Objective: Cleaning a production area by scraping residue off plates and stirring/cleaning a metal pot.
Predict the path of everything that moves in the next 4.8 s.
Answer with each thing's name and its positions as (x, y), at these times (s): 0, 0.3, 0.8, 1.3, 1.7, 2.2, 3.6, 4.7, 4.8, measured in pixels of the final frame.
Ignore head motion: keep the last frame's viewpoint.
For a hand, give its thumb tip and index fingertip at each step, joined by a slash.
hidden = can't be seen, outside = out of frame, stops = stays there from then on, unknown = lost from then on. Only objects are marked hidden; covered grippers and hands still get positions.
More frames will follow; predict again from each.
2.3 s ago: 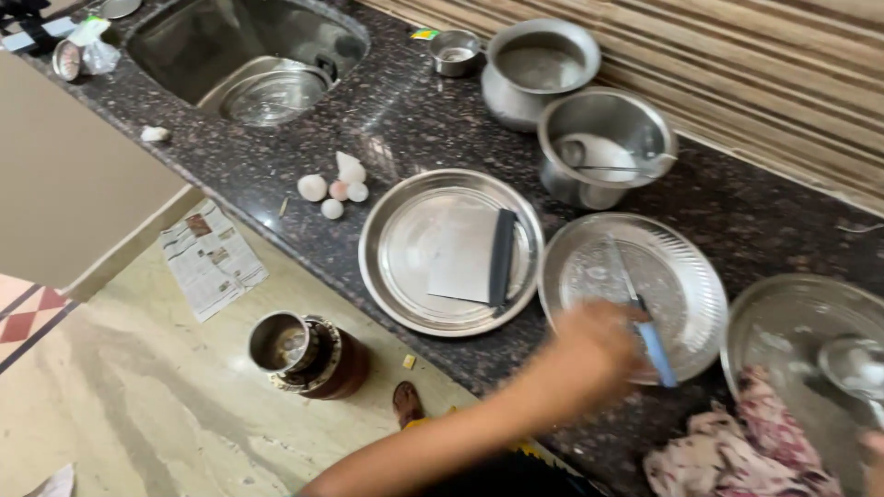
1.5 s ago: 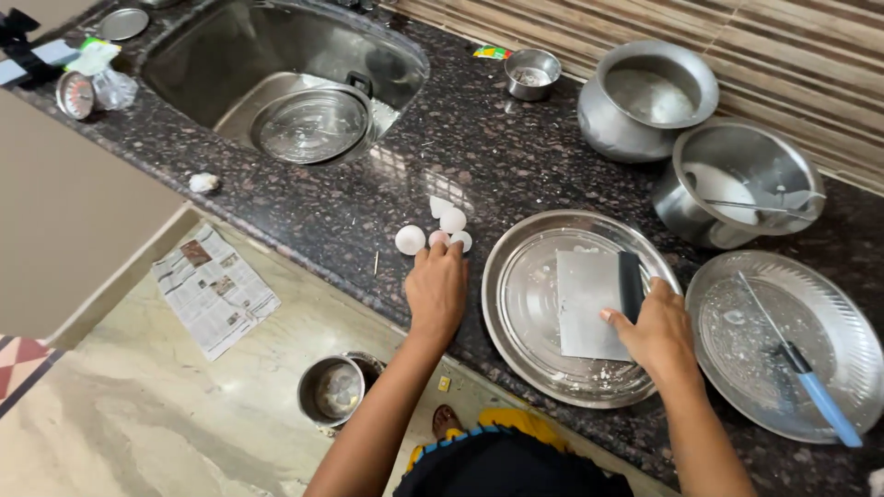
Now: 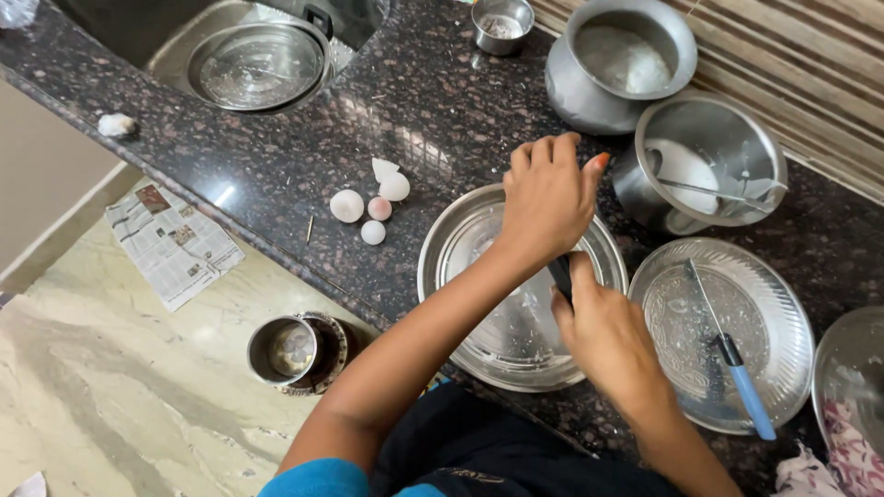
steel bench scraper with black handle: (558, 276) (563, 277) (555, 269) (549, 275) (550, 277) (543, 286) (540, 273) (522, 331) (513, 315)
left hand: (598, 162)/(574, 139) (576, 183)/(578, 153) (574, 196)/(567, 168) (551, 211)/(561, 170) (552, 215)/(564, 173) (547, 225)/(557, 188) (576, 153)/(546, 147) (541, 249)/(552, 229) (547, 220)/(550, 208)
right hand: (556, 294)/(573, 260) (563, 288)/(577, 251) (558, 288)/(577, 268) (555, 292)/(573, 273) (555, 296)/(574, 282) (550, 305)/(561, 284) (551, 297)/(570, 277) (532, 328)/(561, 318) (527, 320)/(552, 305)

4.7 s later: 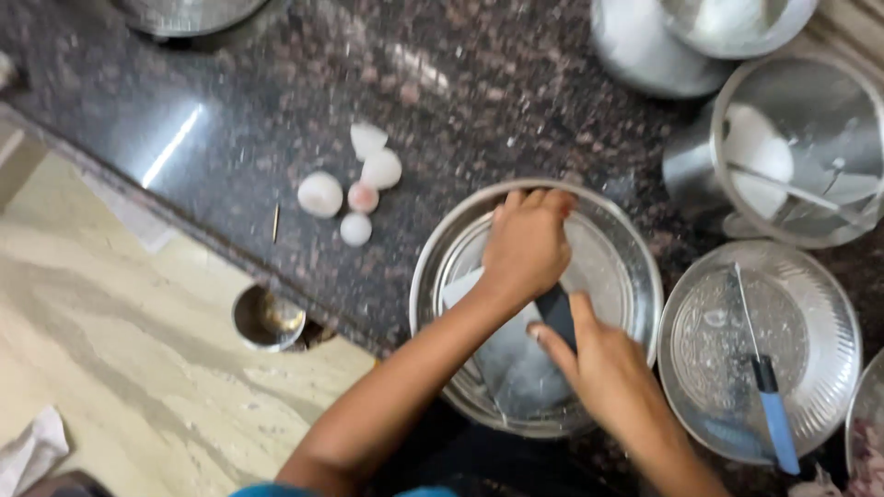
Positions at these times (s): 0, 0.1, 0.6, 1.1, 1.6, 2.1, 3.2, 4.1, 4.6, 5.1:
steel bench scraper with black handle: (525, 338) (515, 329) (651, 304) (597, 280) (578, 279) (782, 260) (538, 297) (538, 297) (538, 297) (523, 291)
small steel ladle: (790, 191) (790, 191) (790, 191) (790, 191) (790, 191) hidden (828, 142) outside (786, 352) (801, 379)
small white wax piece: (531, 303) (531, 303) (531, 303) (533, 241) (529, 249) (788, 193) hidden (742, 151) stops
small round white wax piece: (355, 229) (355, 229) (355, 229) (355, 229) (355, 229) (355, 229) (355, 229) (355, 229) (342, 221) (378, 238)
left hand: (554, 229)/(570, 203) (565, 198)/(571, 180) (450, 335)/(453, 279) (524, 273)/(513, 248) (519, 283)/(537, 209) (730, 233)/(810, 141) (505, 212)/(500, 193) (406, 241)/(400, 218) (349, 237)/(318, 187) (389, 248)/(371, 214)
right hand: (536, 329)/(572, 315) (532, 327)/(563, 306) (673, 322)/(710, 305) (610, 290)/(638, 271) (593, 288)/(605, 254) (797, 283)/(801, 253) (810, 194)/(821, 177) outside (792, 379)/(821, 370) (552, 302)/(595, 265)

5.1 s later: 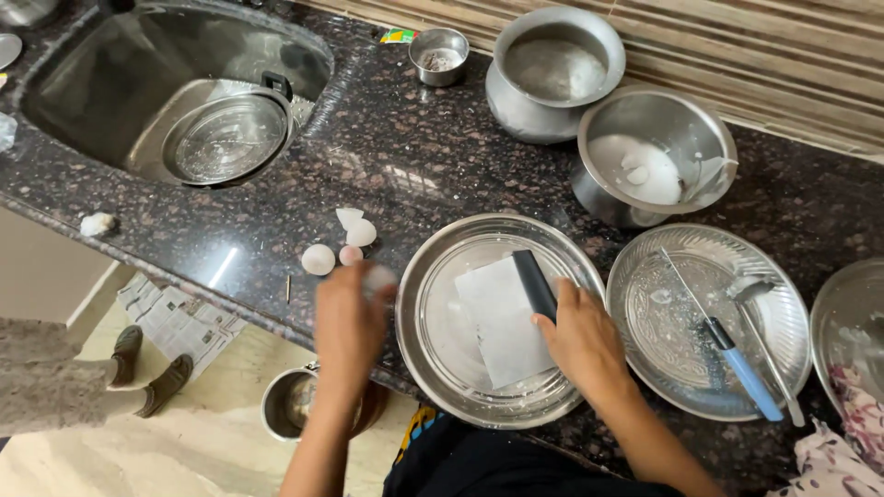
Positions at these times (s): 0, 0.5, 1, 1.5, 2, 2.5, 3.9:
steel bench scraper with black handle: (508, 315) (558, 283) (543, 310) (555, 312) (552, 313) (536, 309) (513, 291)
small round white wax piece: (378, 280) (446, 300) (512, 318) stops
left hand: (388, 288)/(372, 263) (518, 345)/(512, 303) (543, 185)/(522, 152) (571, 218)/(560, 184) (558, 236)/(556, 208) (530, 233)/(545, 194) (508, 226)/(531, 196)
right hand: (533, 318)/(563, 283) (582, 298)/(594, 273) (554, 328)/(565, 298) (552, 331)/(567, 292) (551, 331)/(567, 303) (539, 325)/(552, 302) (529, 302)/(537, 285)

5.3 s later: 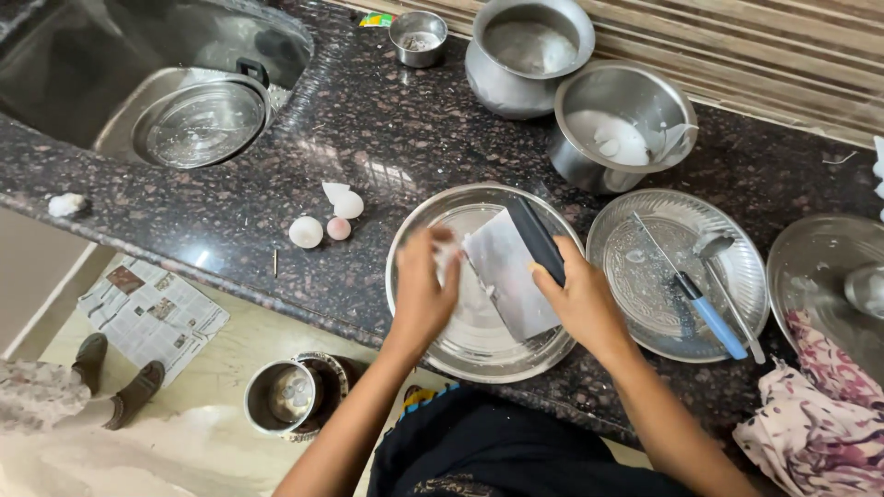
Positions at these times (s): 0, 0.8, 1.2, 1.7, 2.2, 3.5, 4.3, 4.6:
steel bench scraper with black handle: (514, 269) (555, 248) (527, 254) (533, 252) (521, 247) (520, 250) (553, 248) (563, 247)
small round white wax piece: (449, 258) (468, 265) (478, 270) stops
left hand: (459, 257)/(450, 236) (501, 282)/(480, 269) (477, 196)/(469, 183) (530, 188)/(526, 165) (504, 200)/(528, 173) (503, 192)/(532, 183) (466, 299)/(462, 278) (466, 312)/(464, 264)
right hand: (534, 269)/(549, 244) (570, 256)/(586, 238) (537, 270)/(557, 240) (535, 274)/(554, 245) (526, 259)/(544, 241) (523, 273)/(540, 258) (569, 253)/(584, 239) (582, 245)/(599, 229)

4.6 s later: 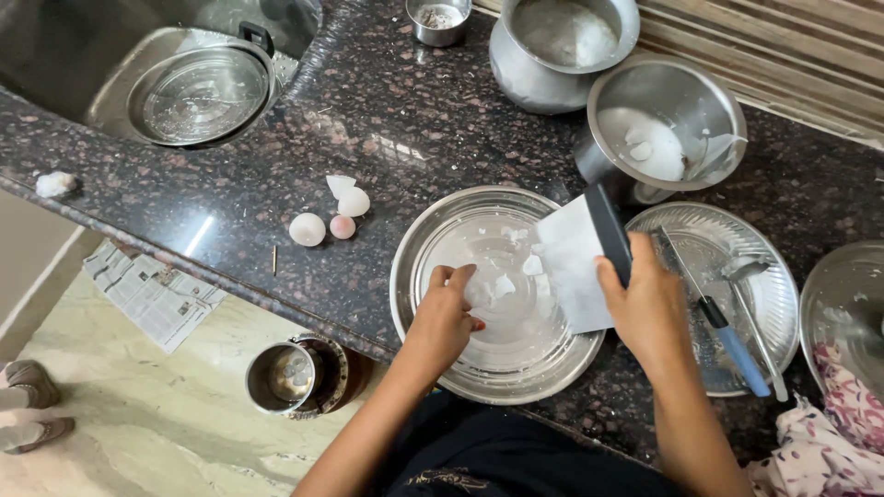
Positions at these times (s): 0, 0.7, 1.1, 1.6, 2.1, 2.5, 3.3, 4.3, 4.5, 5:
steel bench scraper with black handle: (583, 258) (539, 271) (541, 274) (729, 141) (754, 108) (778, 111) (580, 286) (567, 251) (536, 239) (580, 250)
round steel plate with raised rim: (499, 294) (499, 294) (499, 294) (499, 294) (499, 294) (499, 294) (497, 279) (492, 269) stops
small round white wax piece: (503, 286) (500, 276) (521, 266) (699, 116) hidden hidden (638, 141) stops
left hand: (473, 319)/(474, 268) (485, 305)/(492, 261) (495, 295)/(505, 251) (666, 151)/(676, 112) (665, 141)/(743, 91) (640, 133)/(652, 106) (419, 306)/(440, 257) (408, 300)/(385, 250) stops
right hand: (604, 257)/(624, 241) (555, 270)/(559, 252) (560, 276)/(561, 251) (767, 142)/(760, 142) (784, 99)/(812, 83) (807, 108)/(820, 98) (599, 293)/(630, 241) (582, 259)/(616, 206) (554, 243)/(581, 193) (592, 255)/(624, 203)

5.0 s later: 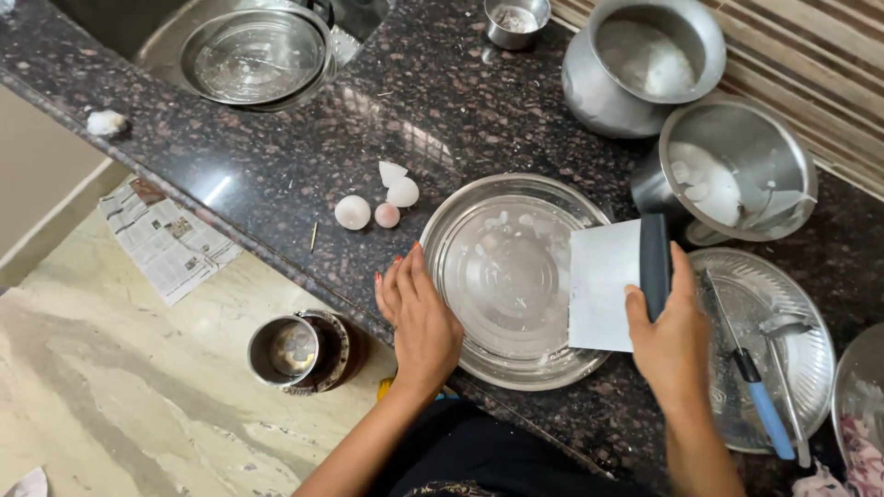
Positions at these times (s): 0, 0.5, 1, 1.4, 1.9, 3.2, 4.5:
steel bench scraper with black handle: (617, 283) (571, 259) (533, 256) (551, 281) (524, 276) (497, 293) (599, 267)
right hand: (629, 291)/(673, 244) (594, 268)/(632, 215) (550, 256)/(583, 197) (570, 285)/(598, 237) (544, 284)/(576, 228) (515, 297)/(538, 236) (615, 279)/(656, 223)

